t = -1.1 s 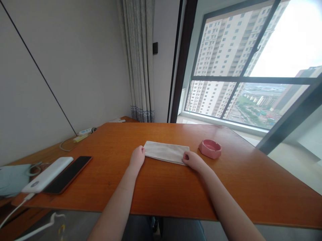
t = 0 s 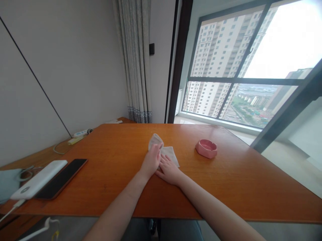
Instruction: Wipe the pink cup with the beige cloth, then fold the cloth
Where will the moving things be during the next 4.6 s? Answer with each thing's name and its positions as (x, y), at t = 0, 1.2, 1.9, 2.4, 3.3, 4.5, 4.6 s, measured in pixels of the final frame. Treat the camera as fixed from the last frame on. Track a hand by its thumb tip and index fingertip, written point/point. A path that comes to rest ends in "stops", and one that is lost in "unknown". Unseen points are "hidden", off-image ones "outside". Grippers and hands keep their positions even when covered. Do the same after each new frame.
beige cloth: (163, 151) (167, 157) (167, 157) (171, 157) (233, 176) (228, 175) (228, 175)
left hand: (159, 153)/(163, 144) (160, 167)/(166, 157) unknown
right hand: (156, 172)/(154, 161) (177, 159)/(175, 158) (177, 157)/(180, 157) (183, 156)/(182, 152) (205, 163)/(203, 160) (195, 145)/(197, 141) (197, 147)/(203, 144)

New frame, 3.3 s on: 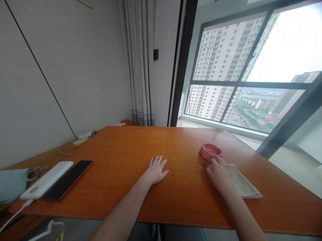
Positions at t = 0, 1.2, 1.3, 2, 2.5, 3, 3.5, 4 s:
beige cloth: (240, 182) (234, 180) (234, 180) (234, 180) (234, 180) (234, 180) (234, 180) (229, 180)
pink cup: (211, 152) (211, 153) (210, 151) (174, 149) (159, 153) (112, 148) (112, 149) (111, 150)
right hand: (209, 167)/(207, 164) (199, 149)/(201, 144) (201, 151)/(207, 148) (171, 157)/(172, 158) (165, 163)/(163, 153) (166, 160)/(165, 151) (167, 161)/(166, 156) (237, 176)/(240, 177)

